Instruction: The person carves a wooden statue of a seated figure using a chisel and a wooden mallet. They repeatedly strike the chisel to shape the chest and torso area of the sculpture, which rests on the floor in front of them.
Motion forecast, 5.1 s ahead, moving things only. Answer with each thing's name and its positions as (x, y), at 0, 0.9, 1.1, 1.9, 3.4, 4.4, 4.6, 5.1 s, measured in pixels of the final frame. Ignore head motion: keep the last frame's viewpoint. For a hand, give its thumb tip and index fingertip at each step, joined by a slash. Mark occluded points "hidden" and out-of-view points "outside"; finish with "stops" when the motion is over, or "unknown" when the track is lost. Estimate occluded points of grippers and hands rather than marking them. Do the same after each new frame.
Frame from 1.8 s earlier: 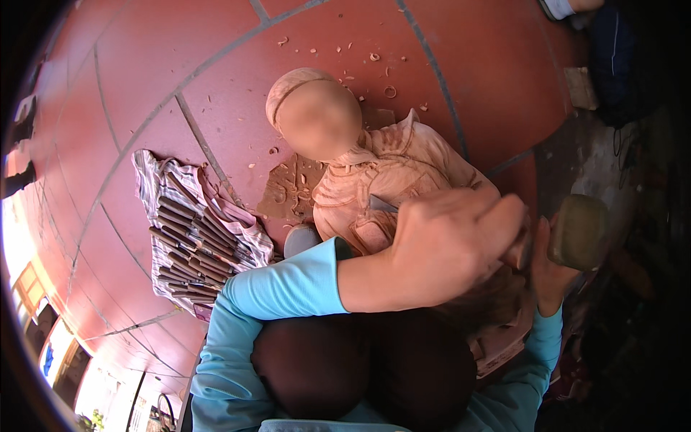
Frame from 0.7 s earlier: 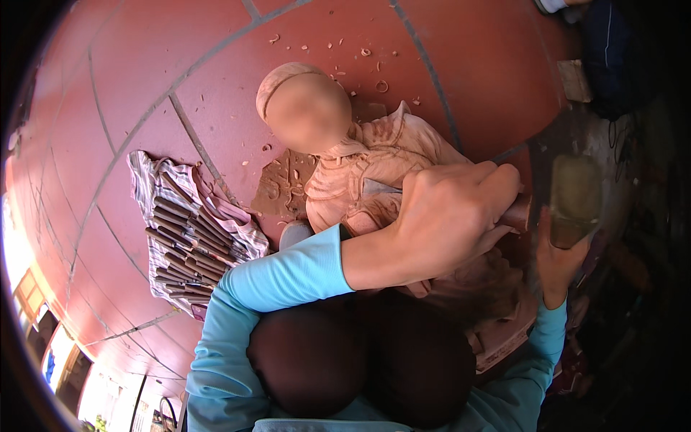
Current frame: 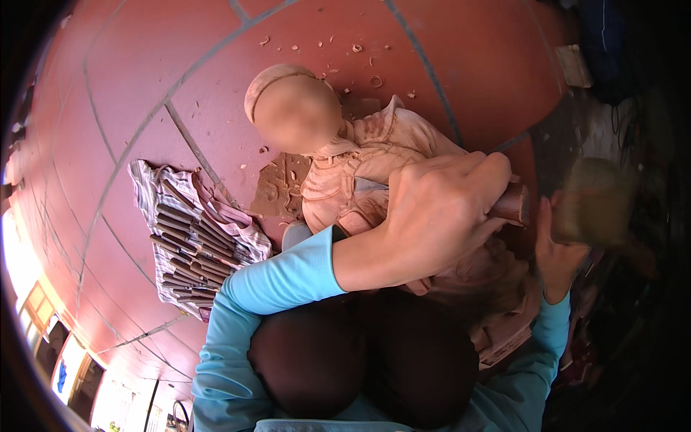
wood-handled chisel: (437, 194) (436, 205) (426, 235) (433, 211) (348, 198) (278, 243) (275, 234) (244, 192)
green wooden mallet: (588, 207) (605, 243) (594, 227) (595, 235) (533, 198) (482, 200) stops
left hand: (495, 206)/(486, 190) (491, 215)/(493, 196) (499, 240)/(492, 243) (488, 216)/(492, 196) (407, 130)/(386, 148) (312, 261)/(330, 252) (310, 255)/(327, 240) (300, 189)/(310, 178)
right hand: (546, 210)/(567, 183) (555, 213)/(571, 199) (554, 208)/(569, 193) (544, 206)/(557, 195) (535, 213)/(553, 184) (476, 251)/(485, 225) stops

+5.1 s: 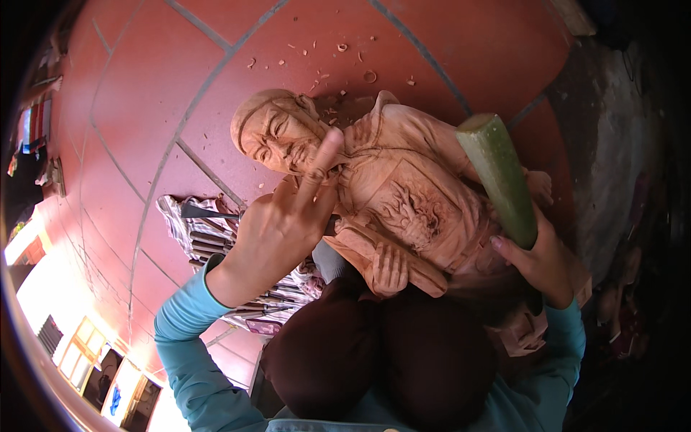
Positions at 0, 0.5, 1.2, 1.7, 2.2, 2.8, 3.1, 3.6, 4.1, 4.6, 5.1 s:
wood-handled chisel: (254, 218) (423, 226) (469, 172) (467, 152) (467, 149) (470, 160) (470, 158) (469, 153) (467, 145) (471, 147) (466, 139)
green wooden mallet: (501, 181) (503, 179) (621, 227) (623, 179) (630, 184) (621, 175) (627, 174) (608, 167) (595, 153) (613, 162) (607, 157)
left hand: (306, 205)/(313, 194) (483, 275)/(477, 268) (521, 206)/(525, 185) (530, 161)/(524, 155) (526, 156)/(516, 154) (529, 175)/(521, 164) (531, 172)/(525, 163) (531, 168)/(524, 161) (534, 152)/(519, 150) (537, 156)/(524, 150) (529, 144)/(522, 140)
right hand: (496, 239)/(504, 213) (505, 238)/(512, 200) (572, 193)/(593, 174) (563, 177)/(572, 157) (574, 171)/(582, 160) (573, 175)/(581, 162) (576, 174)/(583, 168) (571, 176)/(580, 164) (565, 175)/(583, 151) (570, 172)/(580, 159) (573, 174)/(588, 152)

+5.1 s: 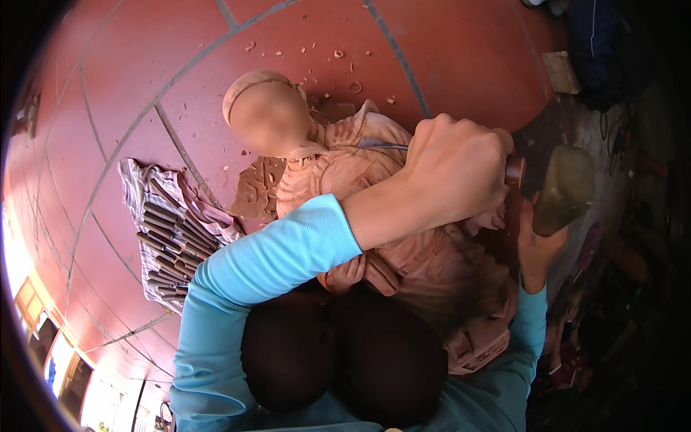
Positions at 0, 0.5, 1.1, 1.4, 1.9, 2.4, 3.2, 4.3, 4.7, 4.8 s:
wood-handled chisel: (435, 154) (429, 162) (425, 163) (434, 174) (433, 166) (423, 166) (438, 157) (436, 139) (436, 132) (439, 150)
green wooden mallet: (561, 193) (544, 200) (552, 218) (561, 214) (577, 223) (588, 230) (570, 194) (599, 185) (567, 165) (548, 171)
left hand: (491, 167)/(485, 163) (484, 175)/(476, 173) (477, 189)/(473, 177) (486, 199)/(485, 186) (488, 184)/(484, 175) (474, 182)/(465, 175) (494, 175)/(486, 166) (490, 142)/(484, 139) (491, 138)/(484, 137) (495, 154)/(487, 152)
right hand: (526, 204)/(543, 187) (529, 207)/(541, 194) (520, 204)/(530, 193) (523, 206)/(535, 194) (527, 205)/(544, 195) (535, 209)/(555, 197) (525, 197)/(534, 188) (535, 180)/(554, 168) (526, 181)/(543, 169) (522, 183)/(537, 171)

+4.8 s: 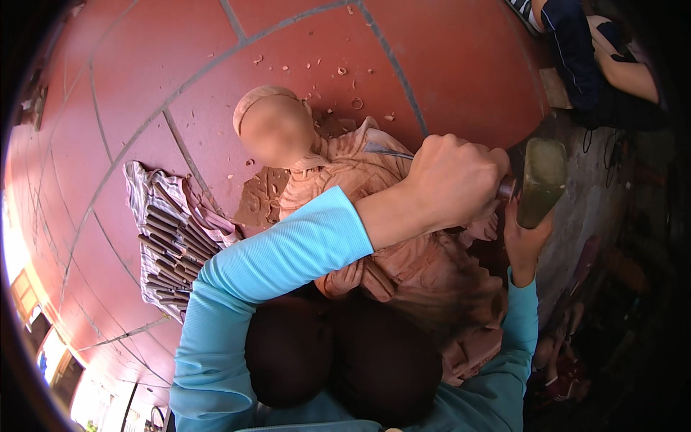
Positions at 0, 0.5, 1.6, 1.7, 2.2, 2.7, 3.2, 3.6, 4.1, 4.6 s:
wood-handled chisel: (434, 165) (433, 159) (428, 161) (442, 168) (438, 146) (437, 140) (434, 133) (435, 131) (440, 138) (437, 124)
green wooden mallet: (540, 184) (552, 172) (535, 168) (550, 169) (575, 170) (577, 161) (525, 149) (555, 147) (553, 149) (560, 142)
left hand: (487, 169)/(479, 166) (487, 166)/(478, 162) (486, 177)/(483, 168) (491, 183)/(488, 173) (488, 152)/(483, 148) (487, 143)/(480, 140) (482, 134)/(478, 131) (485, 130)/(478, 125) (495, 146)/(487, 139) (486, 121)/(479, 116)
right hand: (514, 196)/(528, 184) (521, 196)/(538, 179) (516, 190)/(531, 173) (519, 188)/(534, 175) (522, 184)/(539, 169) (534, 182)/(551, 165) (516, 180)/(528, 165) (517, 177)/(529, 162) (519, 178)/(532, 164) (521, 171)/(532, 153)

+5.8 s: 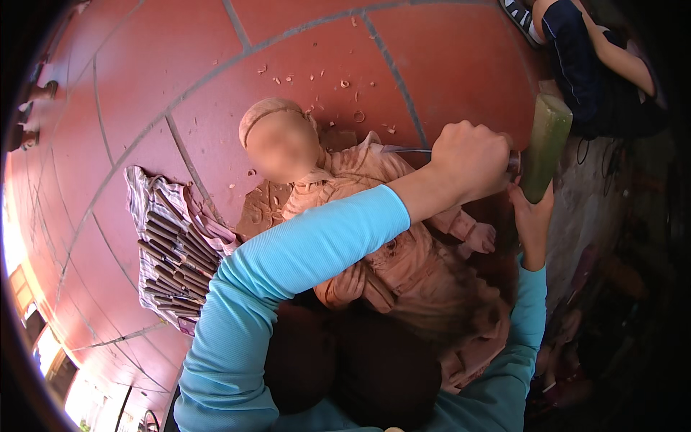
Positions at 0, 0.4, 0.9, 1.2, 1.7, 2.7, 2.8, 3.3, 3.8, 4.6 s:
wood-handled chisel: (448, 154) (438, 142) (437, 136) (431, 132) (430, 126) (354, 83) (377, 66) (368, 84) (372, 85) (387, 87)
green wooden mallet: (544, 149) (519, 149) (517, 149) (513, 144) (533, 136) (460, 134) (461, 135) (457, 138) (458, 137) hidden
left hand: (499, 165)/(490, 156) (488, 143)/(482, 141) (479, 133)/(479, 131) (477, 121)/(474, 121) (473, 107)/(464, 107) (421, 33)/(403, 33) outside/(390, 3) (391, 21)/(389, 26) (398, 21)/(396, 23) (409, 25)/(409, 31)
right hand: (513, 183)/(523, 167) (513, 182)/(521, 168) (519, 184)/(526, 163) (516, 180)/(522, 156) (510, 177)/(516, 152) (471, 170)/(484, 149) (470, 171)/(484, 150) (468, 171)/(481, 148) (467, 169)/(481, 146) (523, 79)/(497, 25)

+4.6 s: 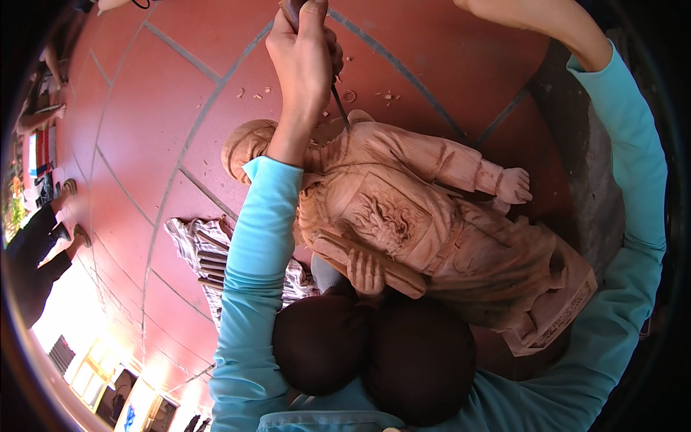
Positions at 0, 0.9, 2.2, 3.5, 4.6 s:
wood-handled chisel: (324, 67) (303, 74) (313, 80) (292, 102) (291, 104)
green wooden mallet: hidden hidden hidden (333, 14) (348, 17)
left hand: outside/(314, 1) (262, 4)/(281, 2) (295, 5)/(304, 6) (260, 38)/(288, 24) (288, 55)/(300, 38)
right hand: outside outside outside outside (462, 7)/outside

